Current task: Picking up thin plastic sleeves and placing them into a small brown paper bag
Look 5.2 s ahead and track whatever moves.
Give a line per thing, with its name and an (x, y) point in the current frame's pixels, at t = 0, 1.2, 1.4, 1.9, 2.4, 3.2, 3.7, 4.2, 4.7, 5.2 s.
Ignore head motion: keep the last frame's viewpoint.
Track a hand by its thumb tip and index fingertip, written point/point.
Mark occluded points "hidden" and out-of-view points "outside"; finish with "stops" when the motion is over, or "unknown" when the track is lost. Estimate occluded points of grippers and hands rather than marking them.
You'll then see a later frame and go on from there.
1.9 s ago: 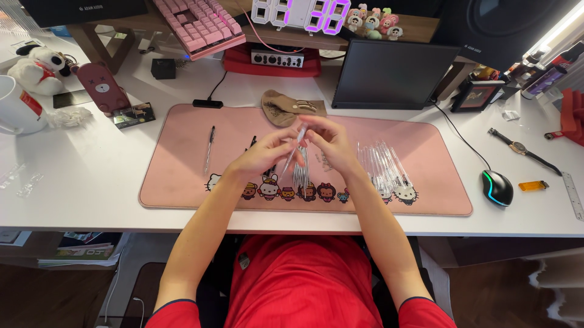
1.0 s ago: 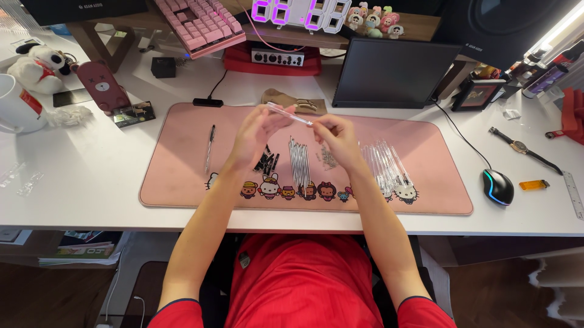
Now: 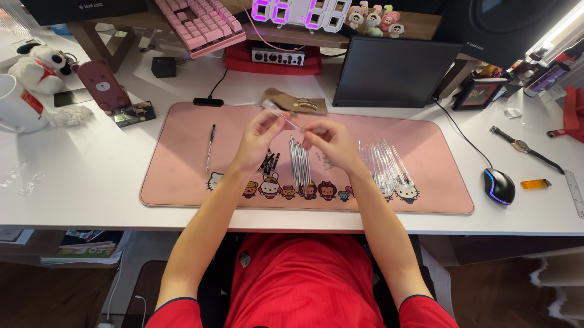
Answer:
clear plastic pen barrel: (284, 117) (317, 120) (317, 121) (318, 124) (301, 131) (272, 107) (273, 108) (208, 115) (224, 148) (224, 150)
left hand: (284, 118)/(290, 110) (293, 130)/(305, 131) (294, 130)/(305, 133) (299, 138)/(303, 143) (300, 141)/(302, 140) (273, 115)/(271, 113) (273, 117)/(271, 115) (213, 126)/(208, 124) (226, 153)/(221, 148) (232, 147)/(224, 145)
right hand: (306, 135)/(301, 132) (338, 106)/(333, 111) (339, 106)/(334, 112) (337, 108)/(331, 109) (305, 126)/(304, 122) (311, 155)/(317, 159) (311, 156)/(314, 158) (311, 157)/(316, 155) (320, 145)/(325, 148) (310, 136)/(312, 137)

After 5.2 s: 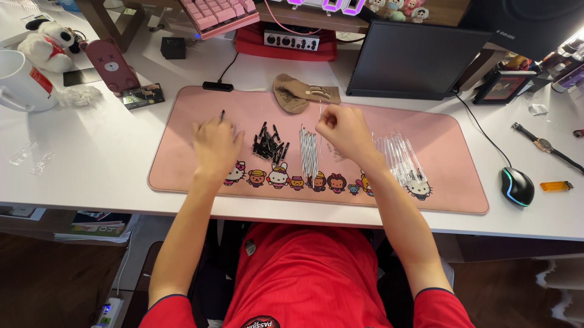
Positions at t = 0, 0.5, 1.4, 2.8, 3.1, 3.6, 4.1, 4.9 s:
thin white pen refill: (320, 118) (316, 79) (277, 74) (339, 72) (344, 75) (329, 79) (334, 98) (345, 105)
brown printed cloth pouch: (303, 93) (303, 93) (303, 89) (343, 114) (350, 110) (348, 116) (342, 124) (345, 129)
left hand: (240, 134)/(232, 131) (320, 91)/(318, 99) (281, 86)/(283, 90) (342, 86)/(344, 92) (343, 90)/(342, 94) (324, 88)/(325, 93) (326, 106)/(326, 107) (329, 114)/(330, 116)
right hand: (322, 126)/(323, 127) (323, 77)/(325, 84) (317, 75)/(313, 74) (358, 85)/(381, 90) (360, 80)/(340, 62) (350, 103)/(347, 89) (336, 116)/(328, 114) (342, 101)/(329, 115)

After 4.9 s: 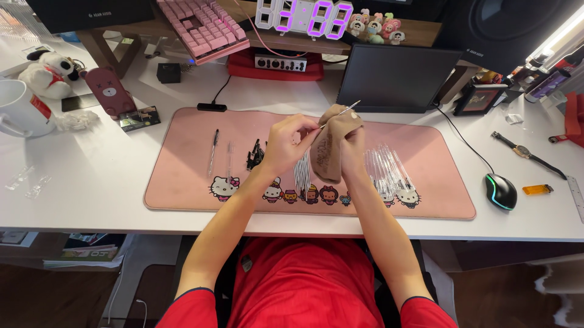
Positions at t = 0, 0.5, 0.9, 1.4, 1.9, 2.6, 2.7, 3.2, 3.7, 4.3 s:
right hand: (329, 116)/(318, 129) (336, 113)/(325, 129) (336, 115)/(325, 133) (336, 115)/(325, 133) (341, 113)/(327, 130) (344, 111)/(331, 130) (352, 109)/(336, 127) (339, 114)/(324, 134) (342, 113)/(327, 133) (348, 112)/(333, 130)

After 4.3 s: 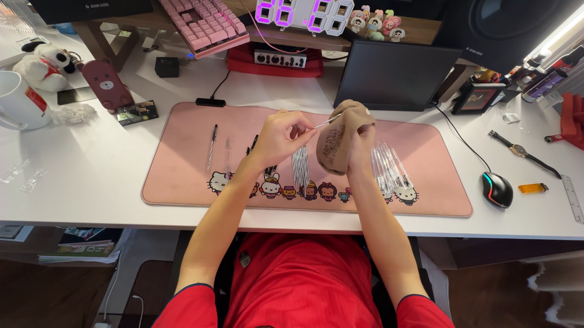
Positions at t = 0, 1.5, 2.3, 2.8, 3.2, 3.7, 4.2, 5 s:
thin white pen refill: (327, 121) (324, 120) (322, 119) (314, 126) (296, 106) (322, 115) (328, 119) (333, 118)
brown printed cloth pouch: (341, 137) (340, 136) (338, 137) (331, 140) (338, 138) (329, 140) (326, 143) (332, 140)
left hand: (313, 131)/(313, 130) (312, 127)/(311, 125) (311, 124)/(311, 125) (322, 125)/(323, 120) (302, 109)/(305, 109) (318, 125)/(317, 123) (320, 128)/(319, 125) (318, 132)/(318, 127)
right hand: (349, 108)/(334, 126) (343, 111)/(329, 129) (342, 109)/(328, 123) (335, 113)/(322, 121) (346, 110)/(335, 121) (327, 122)/(321, 127) (318, 121)/(315, 126) (333, 115)/(321, 127)

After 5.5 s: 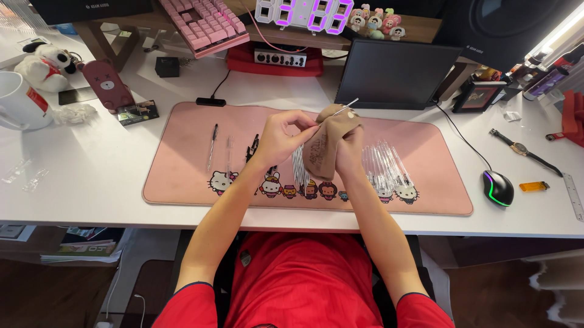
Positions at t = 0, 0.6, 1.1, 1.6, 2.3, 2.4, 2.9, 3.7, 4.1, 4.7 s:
brown printed cloth pouch: (328, 141) (330, 140) (334, 138) (333, 139) (331, 140) (336, 138) (330, 140) (328, 141) (342, 134) (331, 139)
right hand: (325, 115)/(319, 125) (328, 116)/(319, 122) (334, 111)/(324, 125) (327, 111)/(324, 122) (330, 114)/(322, 125) (340, 109)/(327, 122) (333, 112)/(322, 123) (330, 112)/(320, 123) (355, 106)/(340, 118) (330, 113)/(322, 123)

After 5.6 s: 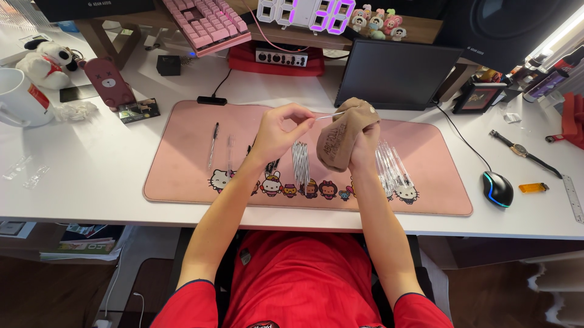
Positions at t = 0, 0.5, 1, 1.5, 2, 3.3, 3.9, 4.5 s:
thin white pen refill: (327, 117) (316, 111) (302, 108) (323, 122) (326, 125) (330, 122) (330, 122) hidden
brown printed cloth pouch: (344, 134) (335, 136) (335, 137) (327, 140) (332, 139) (335, 139) (334, 139) (346, 121)
left hand: (313, 121)/(314, 117) (311, 115)/(312, 107) (297, 102)/(303, 101) (323, 124)/(321, 126) (321, 128)/(321, 127) (321, 128)/(321, 127) (320, 128)/(321, 128) (302, 118)/(304, 117)
right hand: (348, 108)/(338, 117) (342, 115)/(337, 116) (350, 111)/(339, 114) (323, 118)/(318, 121) (333, 110)/(323, 123) (337, 111)/(326, 123) (338, 110)/(327, 124) (351, 90)/(343, 96)

